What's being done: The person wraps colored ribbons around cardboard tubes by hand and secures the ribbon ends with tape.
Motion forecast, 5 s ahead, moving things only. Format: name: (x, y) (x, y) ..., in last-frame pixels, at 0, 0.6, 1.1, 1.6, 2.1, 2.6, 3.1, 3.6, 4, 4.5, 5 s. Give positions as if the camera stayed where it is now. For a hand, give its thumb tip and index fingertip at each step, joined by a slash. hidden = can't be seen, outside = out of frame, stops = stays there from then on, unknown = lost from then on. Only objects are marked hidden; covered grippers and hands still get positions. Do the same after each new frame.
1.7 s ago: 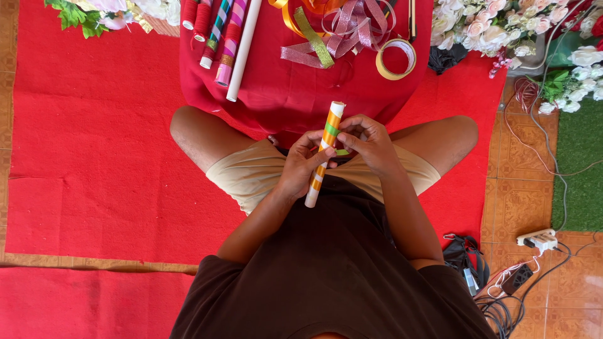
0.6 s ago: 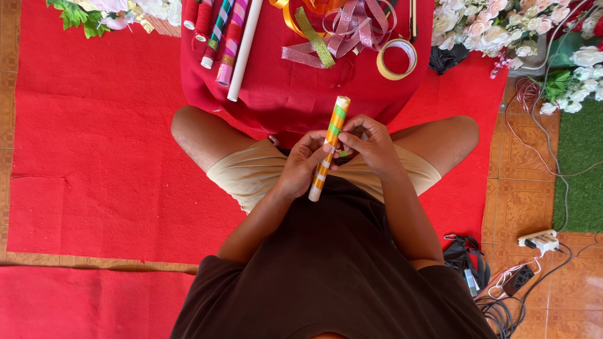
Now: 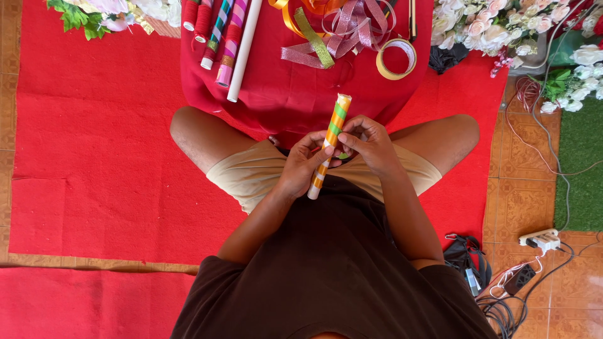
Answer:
orange-striped cardboard tube: (329, 146) (326, 142) (324, 140) (319, 135) (322, 135) (329, 143) stops
light green ribbon: (342, 143) (339, 133) (337, 132) (332, 132) (335, 131) (342, 133) (338, 132) (336, 131) (335, 129) (335, 127) (334, 133)
left hand: (333, 149)/(332, 135) (329, 144)/(326, 131) (330, 143)/(323, 131) (327, 141)/(315, 128) (329, 141)/(319, 129) (333, 145)/(329, 133) stops

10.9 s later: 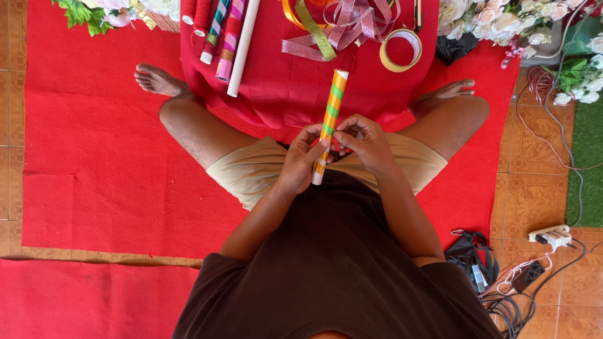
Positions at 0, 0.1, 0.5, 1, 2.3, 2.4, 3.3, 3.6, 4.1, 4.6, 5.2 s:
orange-striped cardboard tube: (329, 127) (329, 127) (329, 125) (330, 125) (333, 127) (334, 128) (314, 112) (305, 104) (314, 103) (302, 56) (281, 50)
left hand: (327, 141)/(327, 127) (328, 142)/(326, 127) (327, 140)/(329, 127) (325, 139)/(327, 127) (324, 140)/(330, 130) (325, 142)/(330, 132) (308, 124)/(310, 117) (306, 117)/(298, 109) (317, 120)/(302, 110) (286, 114)/(283, 107) (274, 105)/(271, 97)
right hand: (335, 135)/(339, 129) (335, 136)/(339, 130) (335, 136)/(339, 130) (335, 137)/(339, 130) (331, 142)/(338, 134) (333, 142)/(337, 132) (340, 129)/(323, 127) (313, 162)/(311, 147) (308, 160)/(309, 147) (308, 113)/(308, 103) (303, 106)/(301, 102)

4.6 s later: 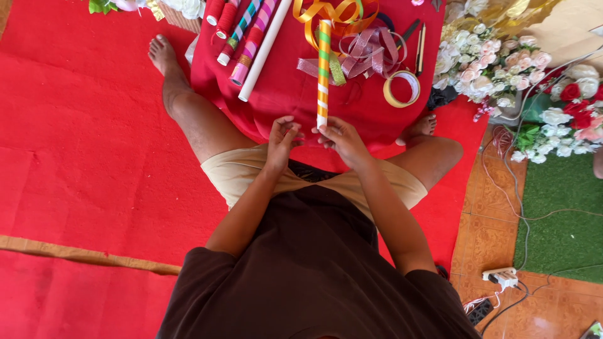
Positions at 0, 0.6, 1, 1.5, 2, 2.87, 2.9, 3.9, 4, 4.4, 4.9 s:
orange-striped cardboard tube: (323, 75) (303, 67) (303, 67) (303, 67) (303, 67) (303, 67) (303, 67) (323, 75) (334, 87) (359, 114) (365, 113)
light green ribbon: (359, 8) (359, 8) (359, 8) (359, 8) outside (376, 105) (368, 109) (379, 109) (381, 109) (364, 125) (367, 128)
left hand: (295, 126)/(293, 119) (286, 116)/(286, 107) (300, 3)/outside (293, 15)/(297, 7) (293, 14)/(297, 4) (297, 48)/(310, 44) (296, 51)/(310, 47) (332, 67)/(332, 69) (345, 80)/(345, 83) (356, 104)/(361, 110) (338, 126)/(341, 107)
right hand: (319, 128)/(319, 119) (313, 122)/(309, 118) (356, 73)/(350, 70) outside outside (375, 83)/(373, 78) (369, 88)/(367, 81) (376, 121)/(389, 105) (376, 125)/(390, 105) (355, 148)/(377, 119) (364, 149)/(381, 126)

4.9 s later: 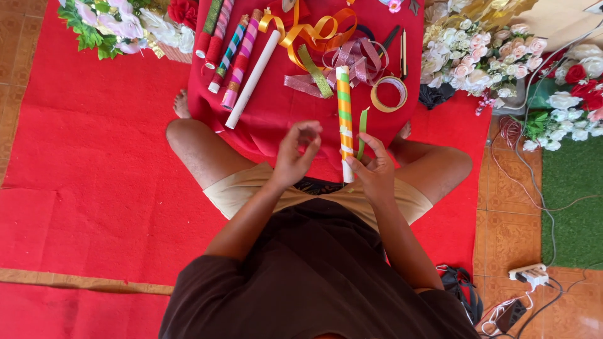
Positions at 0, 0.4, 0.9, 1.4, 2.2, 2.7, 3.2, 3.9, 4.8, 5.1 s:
orange-striped cardboard tube: (346, 124) (328, 139) (311, 135) (314, 137) (319, 140) (318, 142) (315, 142) (306, 140) (317, 146) (322, 149)
light green ribbon: (362, 137) (347, 146) (355, 156) (351, 160) (334, 159) (334, 161) (338, 160) (328, 165) (330, 172) (330, 174)
left hand: (318, 140)/(318, 122) (326, 157)/(328, 138) (312, 152)/(310, 137) (315, 154)/(311, 138) (316, 157)/(316, 139) (320, 160)/(318, 142) (317, 158)/(316, 141) (323, 162)/(310, 140) (323, 168)/(315, 145) (323, 171)/(320, 149)
right hand: (348, 159)/(364, 135) (332, 174)/(345, 147) (345, 166)/(358, 155) (344, 164)/(352, 155) (336, 160)/(338, 159) (332, 162)/(335, 159) (335, 164)/(337, 161) (325, 172)/(329, 160) (330, 162)/(332, 159) (328, 164)/(330, 160)

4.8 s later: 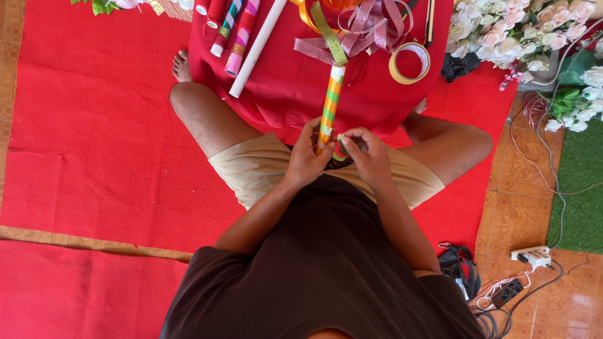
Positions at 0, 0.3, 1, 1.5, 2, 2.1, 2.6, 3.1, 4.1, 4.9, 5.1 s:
left hand: (333, 144)/(325, 119) (333, 148)/(331, 123) (334, 149)/(332, 123) (334, 149)/(333, 123) (333, 145)/(332, 124) (334, 142)/(333, 124) (333, 139)/(333, 124) (333, 138)/(334, 124) (331, 138)/(333, 124) (326, 134)/(331, 128) (327, 134)/(332, 127)

